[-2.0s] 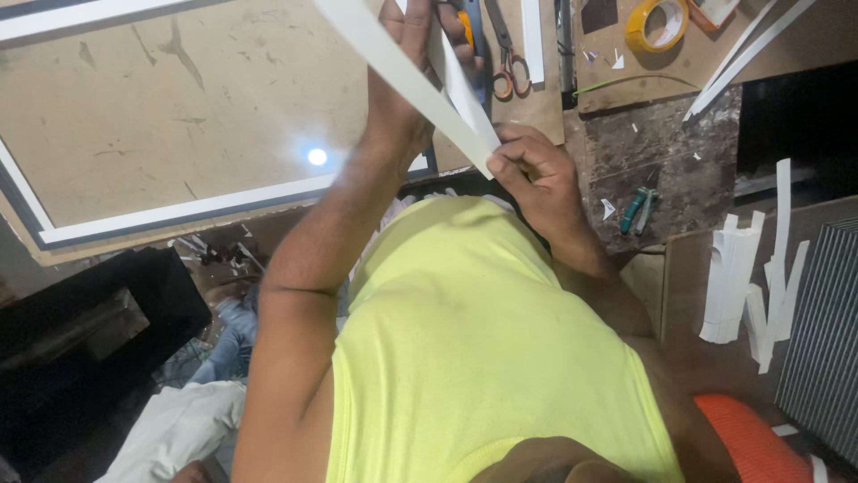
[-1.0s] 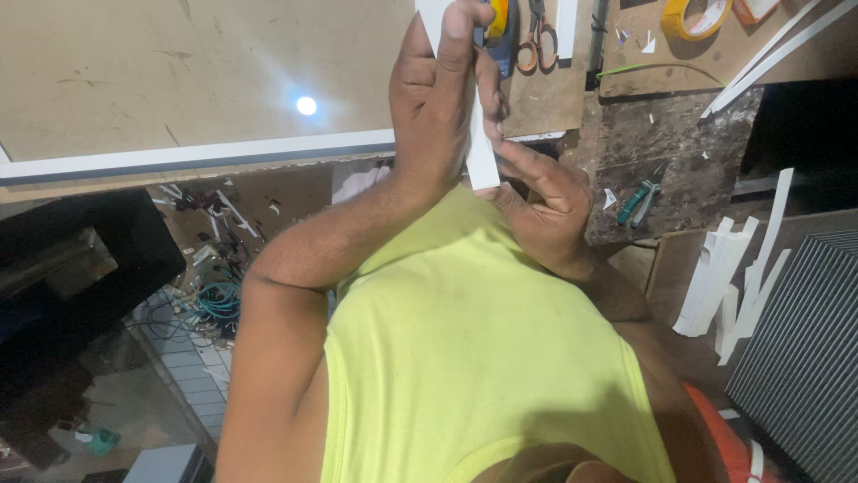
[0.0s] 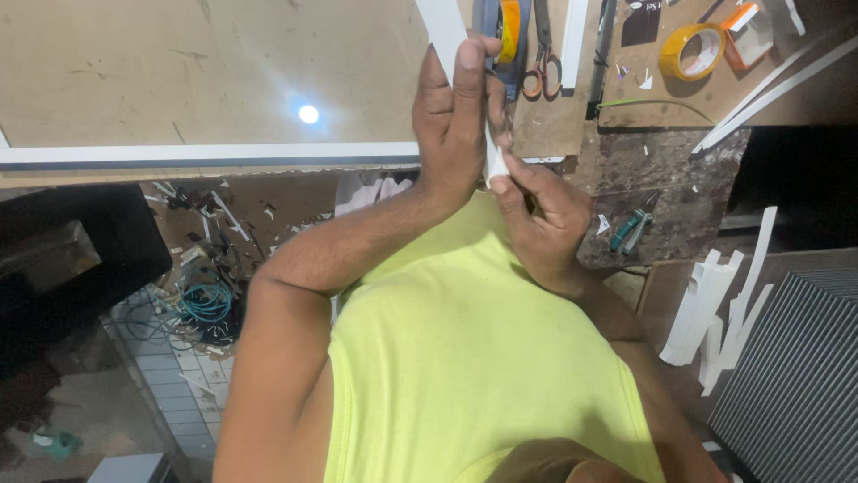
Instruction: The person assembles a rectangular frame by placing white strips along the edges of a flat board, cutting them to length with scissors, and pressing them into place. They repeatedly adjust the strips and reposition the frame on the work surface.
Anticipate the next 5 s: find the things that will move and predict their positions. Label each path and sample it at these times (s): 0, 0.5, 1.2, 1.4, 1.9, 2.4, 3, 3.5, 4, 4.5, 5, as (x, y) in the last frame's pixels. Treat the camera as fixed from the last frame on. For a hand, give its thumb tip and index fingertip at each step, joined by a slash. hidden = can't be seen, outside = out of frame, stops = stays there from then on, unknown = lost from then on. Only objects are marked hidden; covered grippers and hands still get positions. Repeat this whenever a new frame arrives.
white strip: (456, 67) (431, 73) (438, 184) (467, 173) (474, 141) (531, 108) (543, 114) (337, 84) (381, 76) (330, 84) (259, 69)
white strip: hidden hidden hidden hidden hidden hidden hidden hidden (416, 84) (420, 109) (429, 92)
scissors with copper-colored handles: (543, 60) (543, 60) (543, 60) (543, 60) (537, 76) (527, 183) (530, 176) (536, 112) (529, 122) stops
left hand: (466, 52)/(496, 44) outside (488, 193)/(468, 186) (464, 186)/(441, 188) (462, 146)/(443, 161) (522, 118)/(512, 118) (541, 118)/(534, 114) outside (385, 36)/(393, 22) (335, 45)/(337, 32) (387, 86)/(385, 49)
right hand: (498, 185)/(509, 157) (503, 163)/(504, 144) (509, 178)/(508, 176) (537, 108)/(525, 122) (533, 87)/(530, 83) (499, 235)/(525, 216) (510, 197)/(542, 217) (524, 130)/(540, 133) (437, 69)/(410, 70) (417, 103)/(424, 92) (422, 85)/(440, 71)

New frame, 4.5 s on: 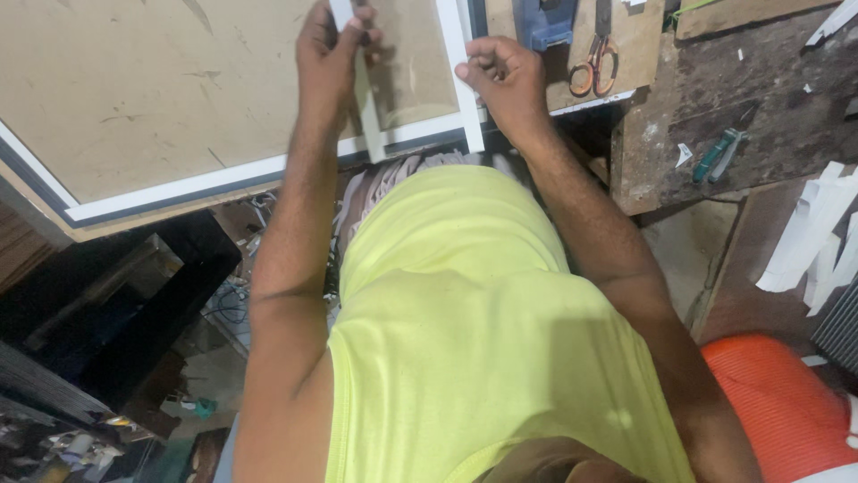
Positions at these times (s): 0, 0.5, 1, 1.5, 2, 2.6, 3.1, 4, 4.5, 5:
white strip: (359, 74) (280, 69) stops
white strip: (460, 70) (467, 46) (477, 65) stops
left hand: (353, 23)/(351, 4) (418, 53)/(408, 9) (456, 70)/(458, 23) (457, 76)/(457, 25) (456, 108)/(459, 29) (449, 120)/(461, 26) (450, 119)/(454, 36) (450, 119)/(459, 26) stops
right hand: (458, 69)/(464, 54) (459, 43)/(479, 21) (560, 31)/(572, 27) (563, 33)/(561, 31) (551, 54)/(550, 59) (529, 93)/(527, 91) (477, 119)/(498, 104) (475, 140)/(507, 131) (560, 23)/(555, 33) (555, 52)/(555, 55)

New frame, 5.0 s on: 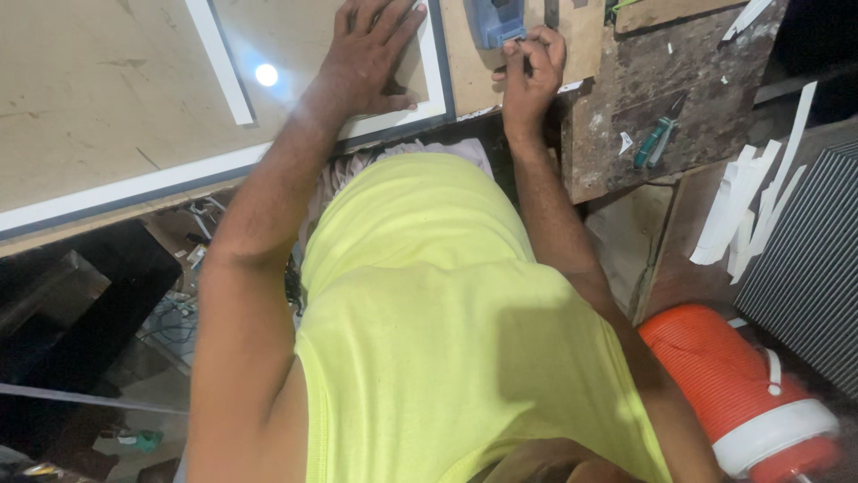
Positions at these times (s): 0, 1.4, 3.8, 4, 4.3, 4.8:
white strip: (219, 56) (219, 56) (219, 56) (219, 56) outside hidden

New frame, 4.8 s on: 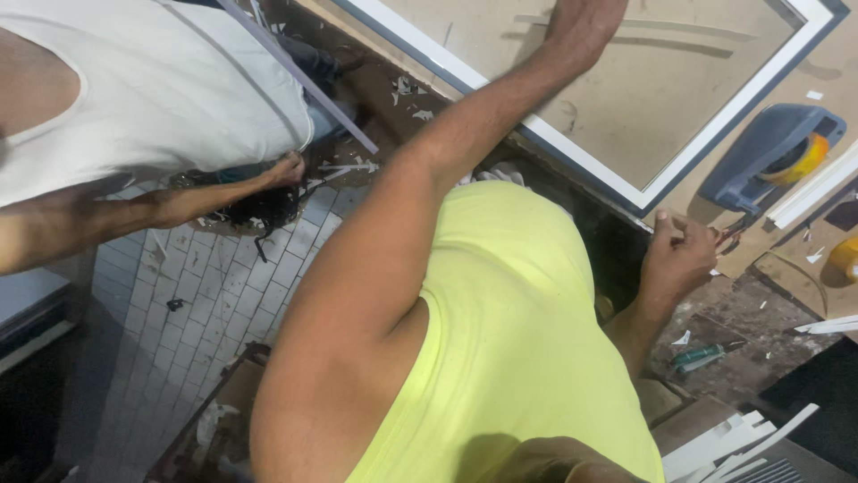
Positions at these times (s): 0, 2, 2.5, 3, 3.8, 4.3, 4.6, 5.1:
left hand: (617, 4)/(612, 3) outside outside outside outside outside outside outside

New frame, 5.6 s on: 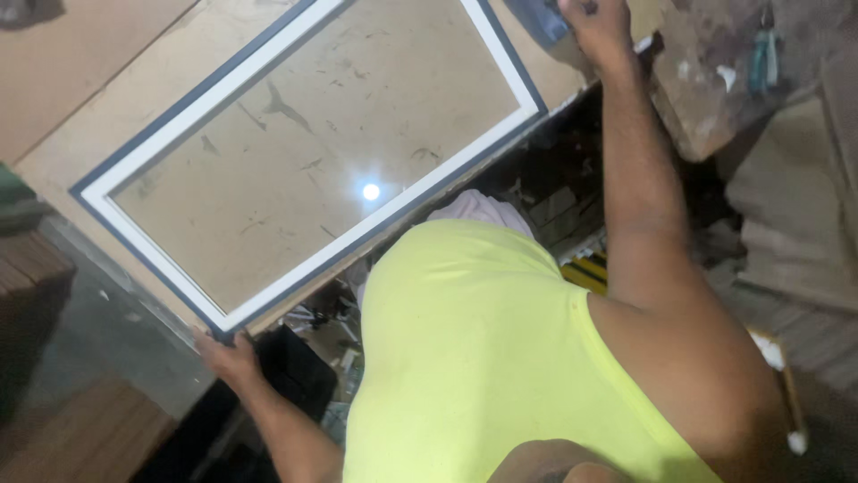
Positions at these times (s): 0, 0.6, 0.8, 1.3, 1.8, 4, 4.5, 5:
left hand: (244, 327)/(188, 324) (326, 331)/(284, 361) (307, 319)/(272, 345) (304, 241)/(285, 239) (189, 261)/(179, 261) (172, 191)/(139, 193) unknown
right hand: (564, 3)/(568, 5) (576, 19)/(574, 22) (573, 13)/(577, 14) (388, 184)/(382, 172) (195, 278)/(169, 262) (117, 199)/(104, 173) unknown

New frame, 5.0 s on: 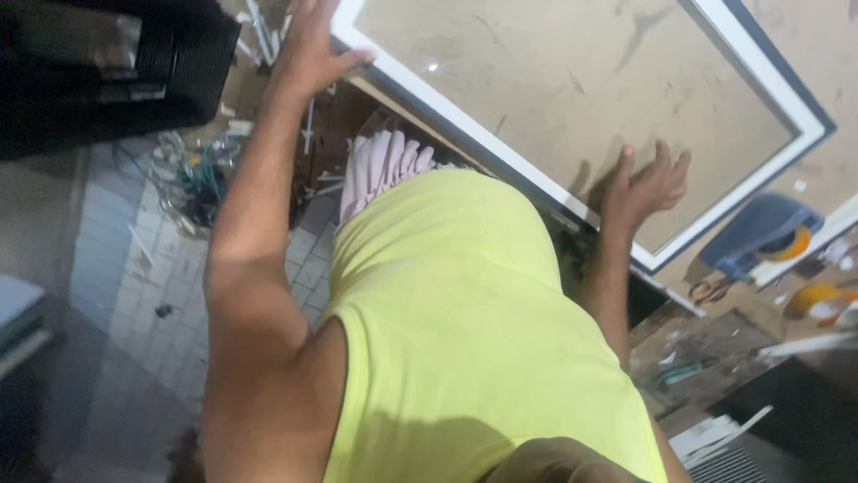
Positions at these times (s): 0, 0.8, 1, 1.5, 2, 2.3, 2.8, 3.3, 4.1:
glass panel with dark border: (590, 87) (551, 84) (548, 81) (612, 62) stops
black rectangular frame: hidden hidden hidden hidden hidden (5, 97) (38, 73) (341, 149) (630, 106)
left hand: (371, 55)/outside (349, 65)/outside (352, 60)/outside (340, 59)/outside (25, 92)/outside (48, 116)/outside (56, 86)/(56, 76) (291, 232)/(291, 178) (358, 83)/(366, 15)
right hand: (626, 152)/(663, 145) (642, 276)/(670, 272) (642, 273)/(665, 271) (599, 262)/(637, 292) (394, 252)/(426, 245) (393, 250)/(417, 243) (125, 215)/(136, 169) (445, 300)/(452, 286) (666, 264)/(687, 272)

